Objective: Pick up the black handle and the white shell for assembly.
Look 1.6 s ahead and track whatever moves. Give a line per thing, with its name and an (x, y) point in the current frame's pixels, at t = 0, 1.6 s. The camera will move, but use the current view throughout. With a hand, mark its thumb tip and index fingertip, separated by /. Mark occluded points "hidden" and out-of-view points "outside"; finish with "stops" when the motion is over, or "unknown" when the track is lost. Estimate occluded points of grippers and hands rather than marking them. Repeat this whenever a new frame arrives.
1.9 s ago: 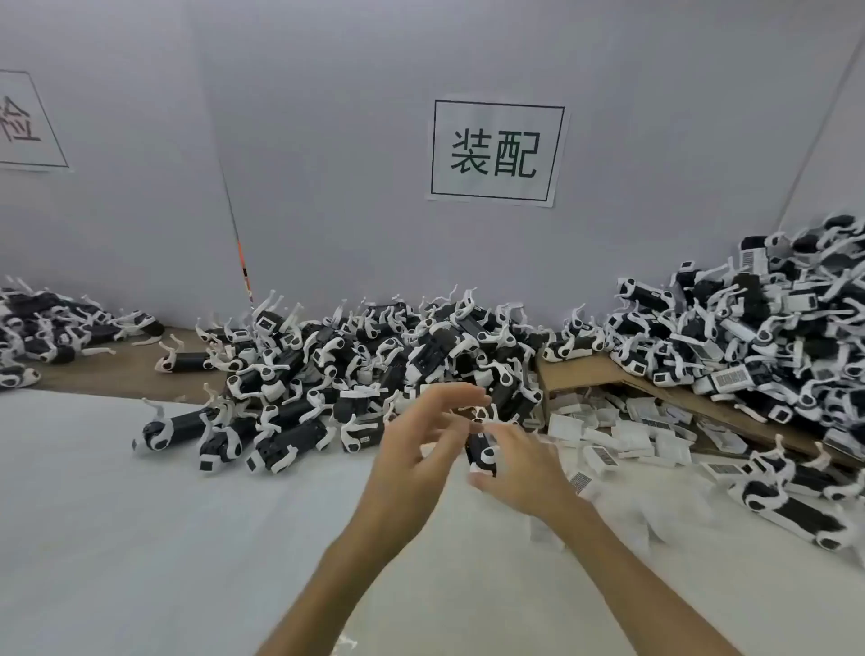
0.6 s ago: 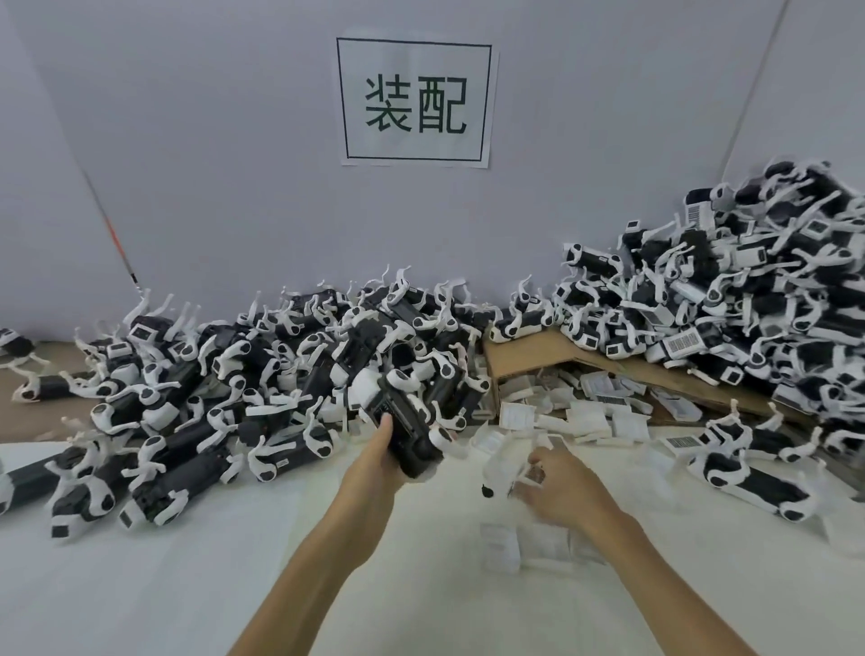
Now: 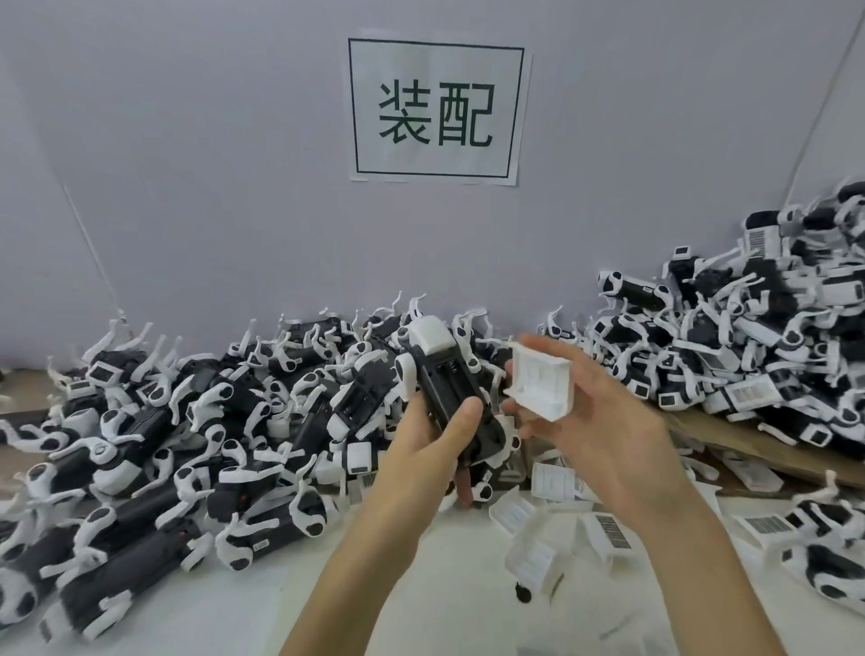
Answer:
black handle with white legs: (450, 390) (474, 400)
white shell with grille: (541, 381) (490, 402)
left hand: (475, 395)/(479, 385) (505, 419)/(509, 384)
right hand: (565, 360)/(516, 343) (509, 373)/(470, 392)

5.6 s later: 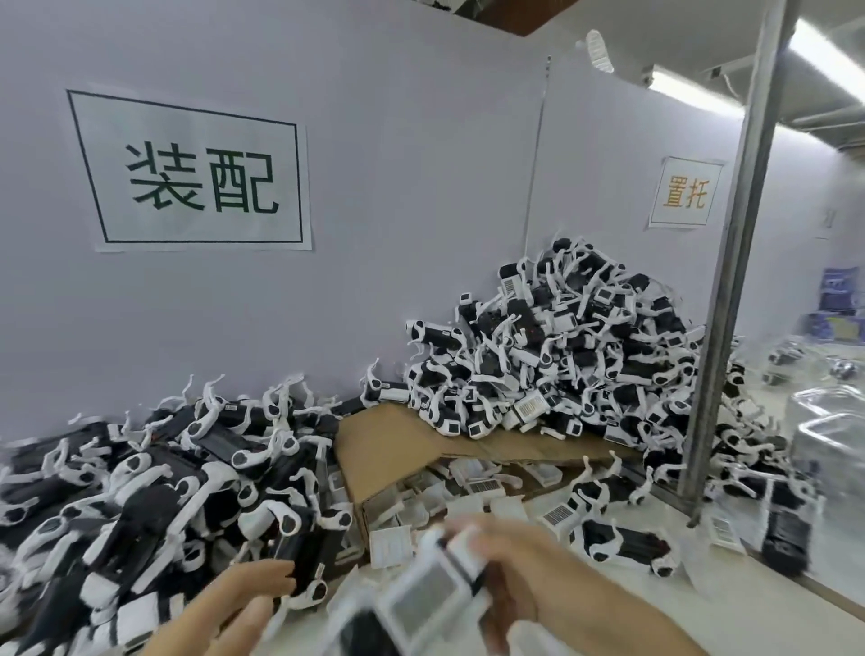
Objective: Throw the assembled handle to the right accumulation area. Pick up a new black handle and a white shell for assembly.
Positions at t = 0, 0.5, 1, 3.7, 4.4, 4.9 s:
black handle with white legs: (286, 544) (286, 544) (286, 544) (286, 544) (283, 523) (81, 571)

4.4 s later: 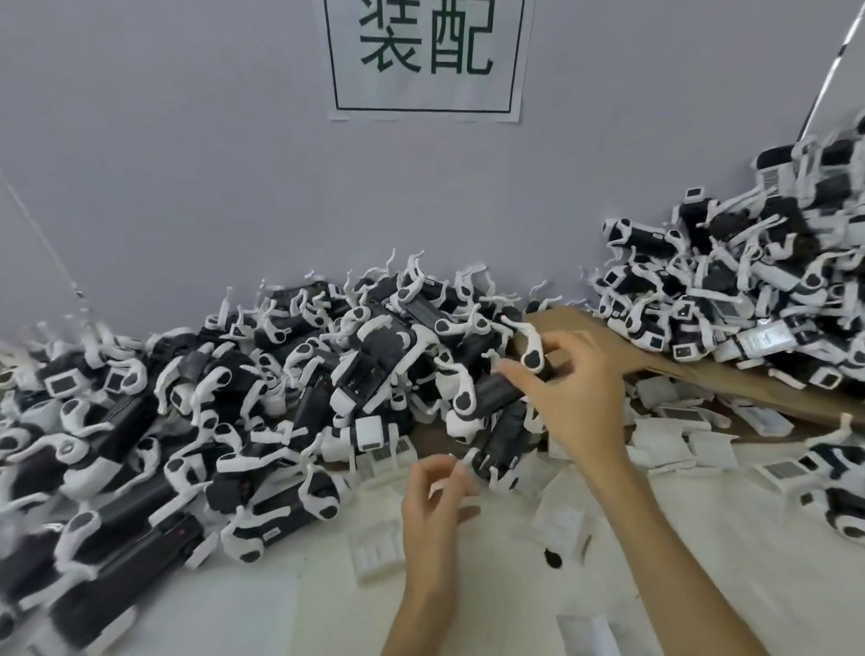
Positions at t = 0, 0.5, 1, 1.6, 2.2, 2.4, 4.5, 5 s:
black handle with white legs: (492, 390) (356, 374) (349, 384) (382, 382) (417, 383) (424, 381) (372, 366) (397, 335)
white shell with grille: hidden (430, 502) (417, 495) (458, 410) (475, 376) (459, 384) (396, 390) (418, 369)
left hand: (472, 460)/(468, 464) (360, 355)/(393, 346) (325, 344)/(377, 355) (364, 352)/(402, 350) (400, 355)/(438, 359) (409, 356)/(448, 356) unknown
right hand: (495, 359)/(524, 355) (441, 379)/(422, 396) (404, 490)/(411, 476) (448, 433)/(452, 361) (457, 377)/(463, 324) (446, 384)/(457, 349) (393, 370)/(380, 353) (419, 382)/(395, 349)

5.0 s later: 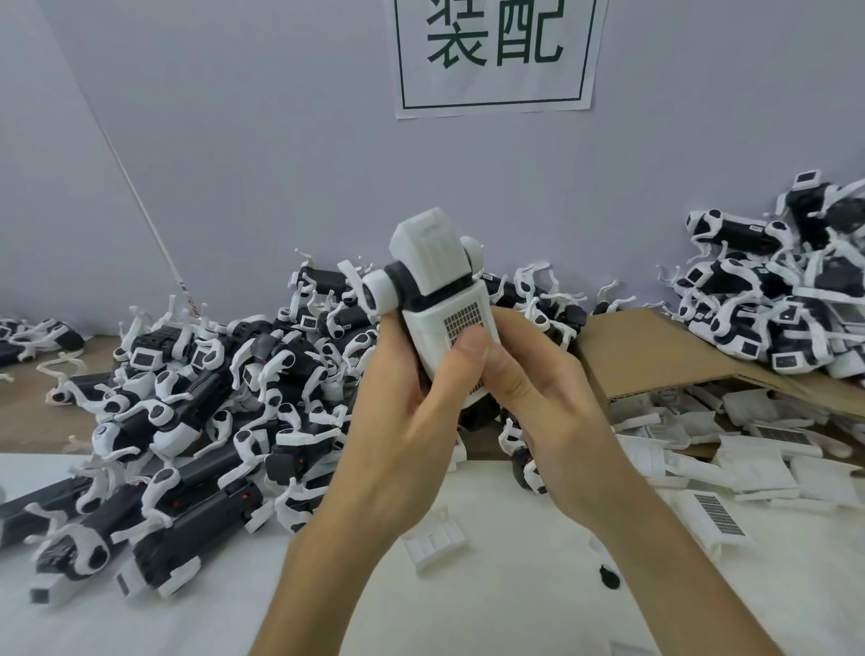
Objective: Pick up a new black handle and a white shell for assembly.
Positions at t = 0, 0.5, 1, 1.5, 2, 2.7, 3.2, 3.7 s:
black handle with white legs: (443, 314) (491, 307) (502, 312) (492, 314) (456, 318) (446, 311) (444, 314) (496, 349)
white shell with grille: (454, 335) (522, 318) (538, 315) (521, 315) (473, 315) (452, 330) (450, 329) (491, 378)
right hand: (462, 360)/(440, 327) (512, 306)/(497, 281) (545, 297)/(520, 288) (526, 298)/(519, 288) (505, 309)/(485, 284) (467, 336)/(429, 316) (465, 335)/(428, 329) (558, 335)/(557, 227)

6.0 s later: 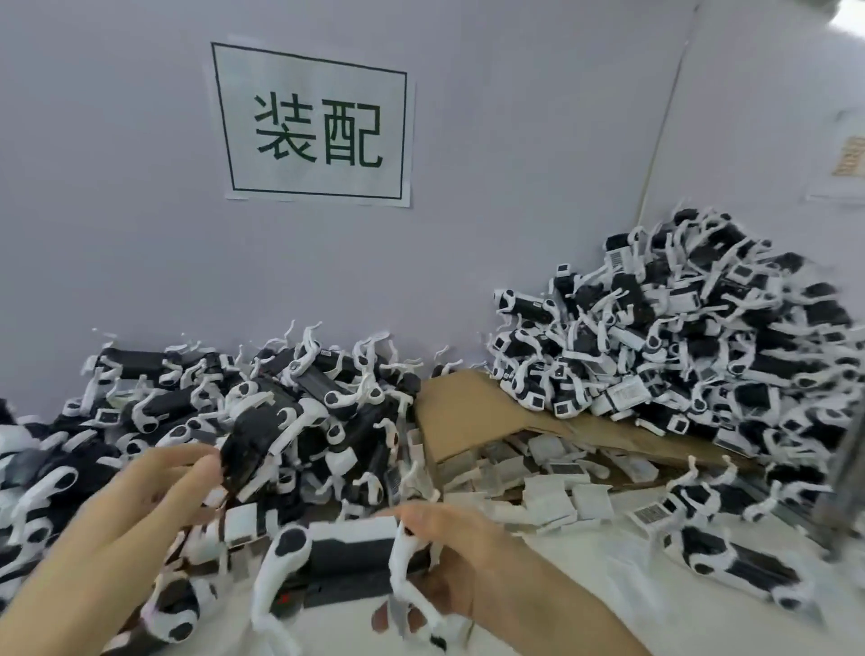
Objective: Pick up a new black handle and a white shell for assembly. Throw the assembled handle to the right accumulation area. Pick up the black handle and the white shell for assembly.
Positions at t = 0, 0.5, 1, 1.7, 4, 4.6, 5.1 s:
black handle with white legs: (253, 440) (253, 440) (253, 440) (236, 462) outside outside outside
white shell with grille: outside outside outside outside outside (321, 635) (370, 616)

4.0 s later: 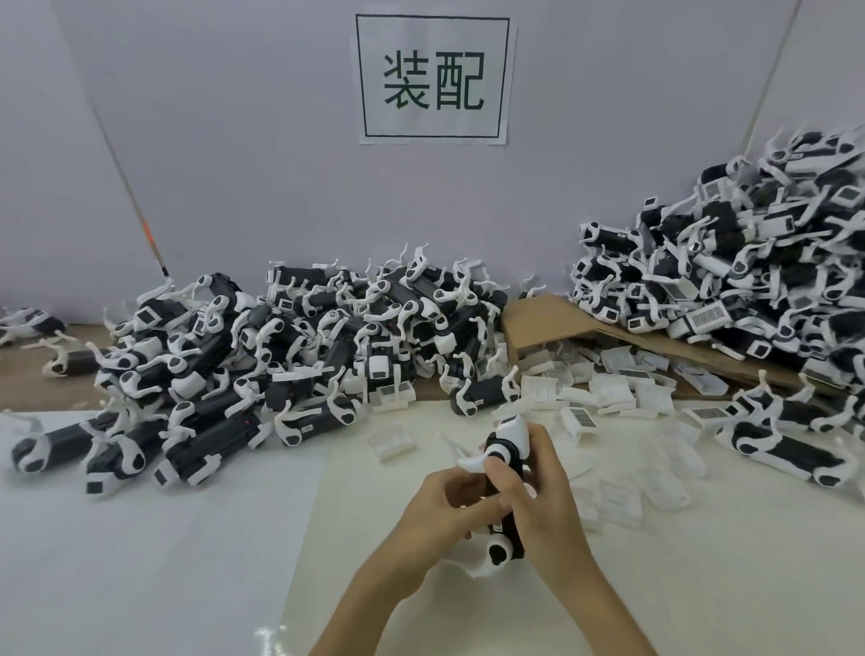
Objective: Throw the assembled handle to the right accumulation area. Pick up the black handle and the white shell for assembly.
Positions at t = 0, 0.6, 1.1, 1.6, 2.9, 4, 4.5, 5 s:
black handle with white legs: (506, 490) (389, 424) (371, 421) (401, 417) (432, 430) (413, 420) (420, 427) (422, 426)
white shell with grille: (392, 442) (429, 434) (461, 426) (463, 422) (447, 425) (423, 415) (423, 425) (426, 426)

